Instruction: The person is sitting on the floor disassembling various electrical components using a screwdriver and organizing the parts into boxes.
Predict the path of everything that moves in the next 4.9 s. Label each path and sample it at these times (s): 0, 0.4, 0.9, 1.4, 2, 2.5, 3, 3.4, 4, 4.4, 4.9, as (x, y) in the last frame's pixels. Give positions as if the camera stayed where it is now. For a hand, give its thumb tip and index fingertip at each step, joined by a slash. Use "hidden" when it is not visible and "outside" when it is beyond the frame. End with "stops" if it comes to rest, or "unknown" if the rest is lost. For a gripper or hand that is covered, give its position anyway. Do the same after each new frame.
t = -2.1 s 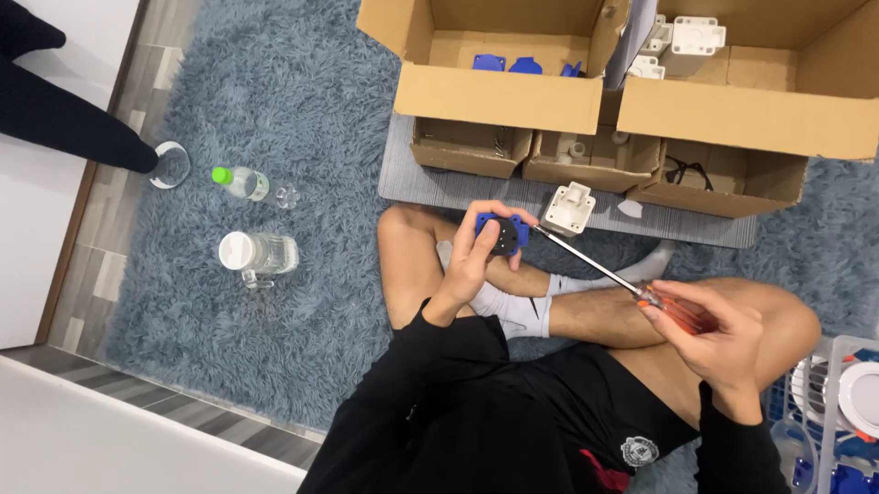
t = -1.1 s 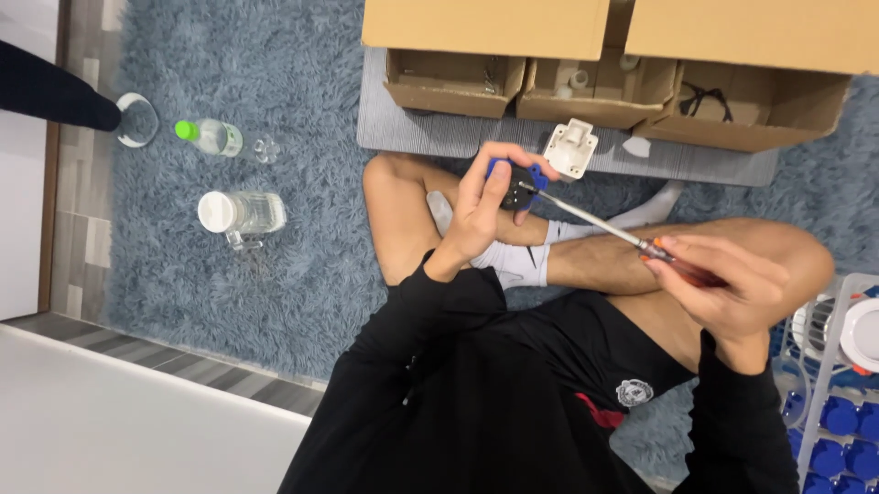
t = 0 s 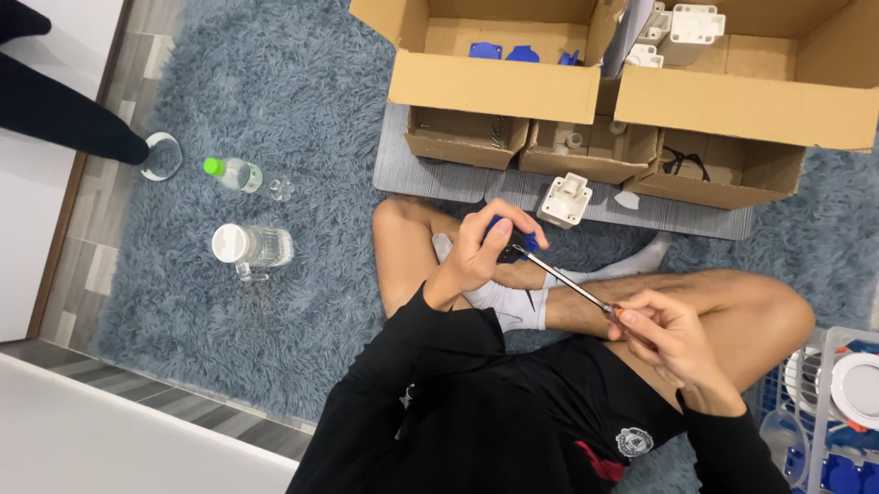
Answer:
orange-handled screwdriver: (599, 303) (614, 296) (616, 294) (609, 301) (595, 309) (605, 294) (606, 297) (601, 294) (596, 295) stops
left hand: (511, 221)/(532, 234) (515, 222)/(528, 233) (510, 219)/(525, 230) (509, 221)/(523, 231) (505, 223)/(524, 238) (503, 210)/(522, 219) stops
right hand: (629, 311)/(617, 308) (631, 317)/(642, 295) (649, 319)/(650, 298) (632, 326)/(631, 299) (620, 325)/(608, 313) (629, 317)/(642, 300) (632, 319)/(646, 303) (626, 309)/(640, 299) (620, 311)/(629, 306) (612, 320)/(627, 302) (610, 317)/(627, 306)

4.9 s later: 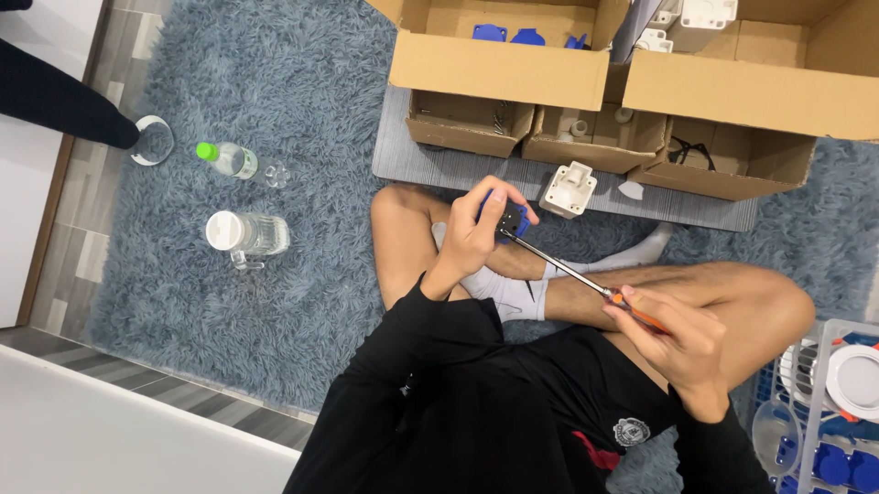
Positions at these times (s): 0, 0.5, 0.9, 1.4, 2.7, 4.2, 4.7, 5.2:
blue and black socket with hinged lid: (510, 220) (506, 226) (509, 221) (506, 218) (483, 239) (551, 289) (542, 290) (538, 293)
orange-handled screwdriver: (595, 287) (590, 298) (600, 295) (600, 290) (546, 262) (555, 265) stops
left hand: (503, 193)/(522, 206) (500, 194)/(523, 211) (506, 191)/(530, 213) (501, 186)/(522, 206) (505, 240)/(500, 228) (539, 261)/(563, 296) (541, 260)/(561, 291) (531, 253)/(553, 277)
right hand: (613, 306)/(631, 295) (597, 315)/(604, 294) (600, 297)/(609, 279) (595, 294)/(601, 274) (545, 290)/(547, 265) (592, 276)/(554, 291) (558, 308)/(550, 276) (522, 315)/(544, 272)

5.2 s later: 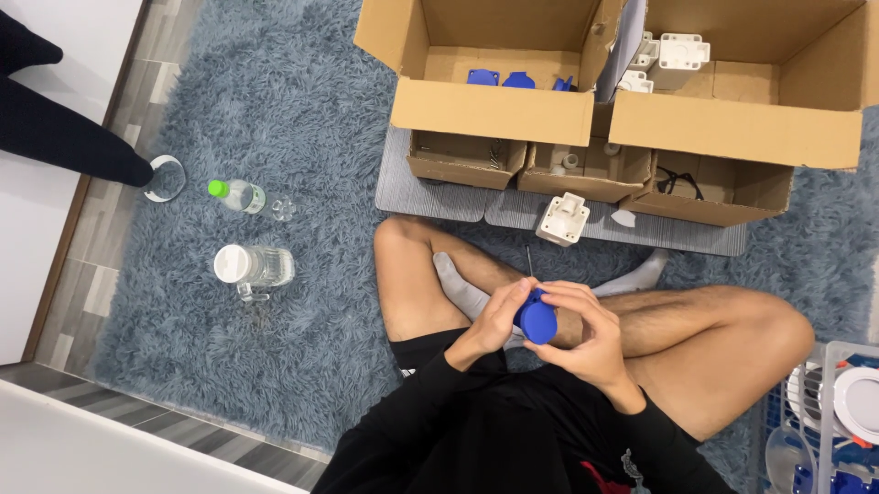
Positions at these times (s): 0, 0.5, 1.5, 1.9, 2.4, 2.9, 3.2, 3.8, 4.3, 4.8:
blue and black socket with hinged lid: (537, 318) (541, 316) (546, 297) (553, 307) (558, 298) (556, 297) (558, 297) (567, 300) (555, 303) (550, 306)
left hand: (530, 279)/(552, 302) (533, 284)/(559, 315) (542, 306)/(554, 279) (570, 331)/(569, 286) (562, 316)/(563, 275) (560, 317)/(557, 275) (562, 318)/(553, 273) (547, 315)/(566, 276) (531, 284)/(560, 279) (530, 281)/(556, 281)
right hand: (522, 339)/(542, 297) (569, 333)/(558, 300) (556, 327)/(575, 279) (569, 310)/(571, 284) (582, 306)/(577, 273) (577, 308)/(573, 287) (571, 308)/(576, 278) (549, 313)/(570, 273) (553, 323)/(567, 285) (557, 330)/(570, 287)

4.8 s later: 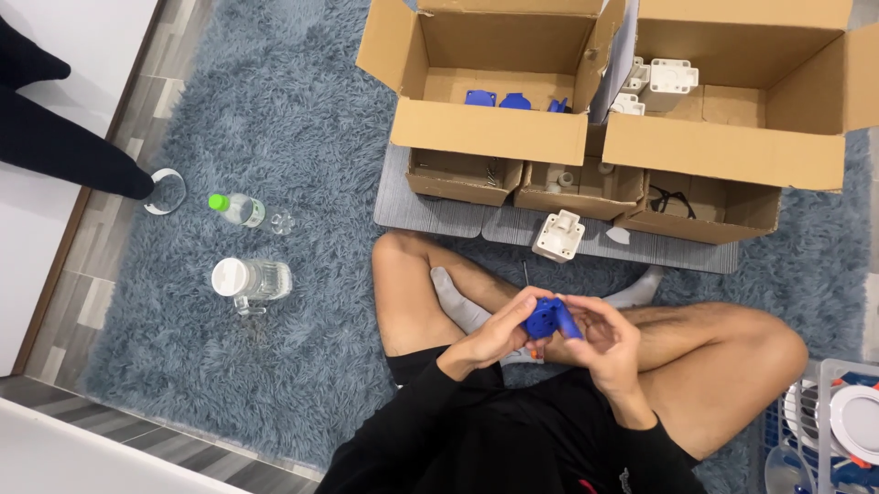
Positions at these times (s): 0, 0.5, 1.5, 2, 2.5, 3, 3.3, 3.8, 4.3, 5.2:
left hand: (528, 293)/(554, 294) (533, 300)/(553, 294) (532, 298)/(551, 294) (533, 298)/(553, 298) (531, 298)/(554, 296) (529, 296)/(555, 290) (526, 297)/(552, 301) (530, 301)/(555, 311) (538, 320)/(548, 292) (548, 327)/(549, 291)
right hand: (555, 342)/(567, 299) (525, 341)/(555, 299) (520, 342)/(553, 297) (528, 349)/(550, 302) (521, 345)/(550, 300) (523, 334)/(550, 299) (548, 347)/(557, 307) (570, 334)/(563, 309) (530, 344)/(554, 297) (572, 316)/(567, 288)

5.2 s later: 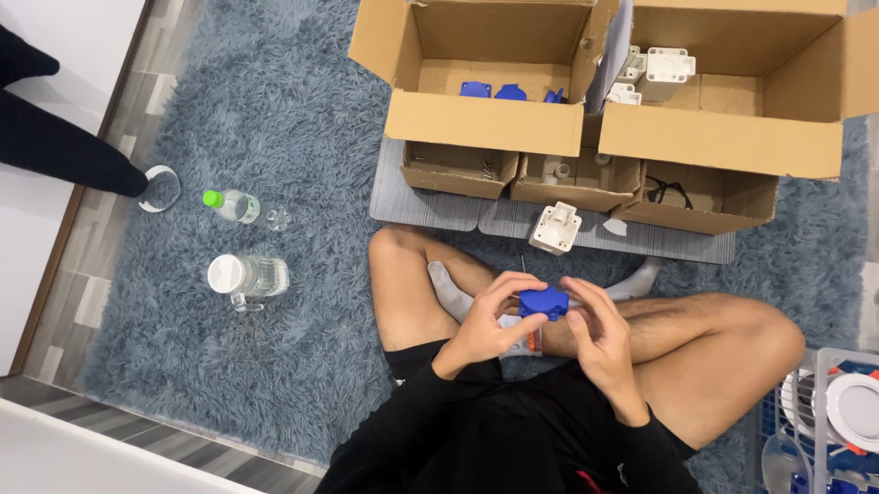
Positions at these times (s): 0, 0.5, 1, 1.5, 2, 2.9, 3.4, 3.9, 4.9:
blue and black socket with hinged lid: (543, 302) (539, 301) (539, 303) (537, 300) (517, 265) (438, 71) stops
left hand: (544, 320)/(545, 283) (535, 304)/(543, 278) (543, 324)/(541, 290) (546, 322)/(540, 296) (534, 288)/(531, 244) (532, 147)/(529, 126) (579, 255)/(548, 201) (554, 256)/(549, 201) (554, 241)/(537, 199)
right hand: (568, 308)/(563, 281) (551, 319)/(554, 298) (554, 314)/(554, 290) (563, 318)/(565, 286) (559, 309)/(559, 288) (560, 311)/(565, 298) (578, 308)/(579, 295) (576, 311)/(576, 300) (597, 245)/(605, 229)

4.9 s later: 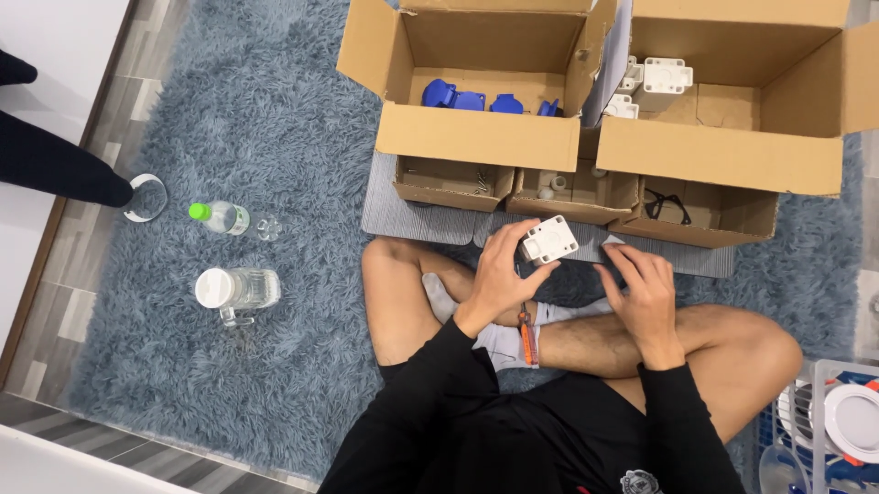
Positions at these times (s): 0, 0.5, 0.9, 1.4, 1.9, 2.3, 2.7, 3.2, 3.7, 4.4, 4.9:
small translucent plastic piece: (611, 243) (608, 252) (610, 261) (616, 253) (614, 251) (582, 238) (562, 234) hidden hidden hidden hidden
right hand: (598, 263)/(606, 248) (607, 263)/(607, 256) (614, 261)/(611, 261) (625, 256)/(624, 250) (623, 252)/(622, 247) (591, 239)/(590, 231) (570, 237)/(563, 232) (549, 223)/(543, 219) stops

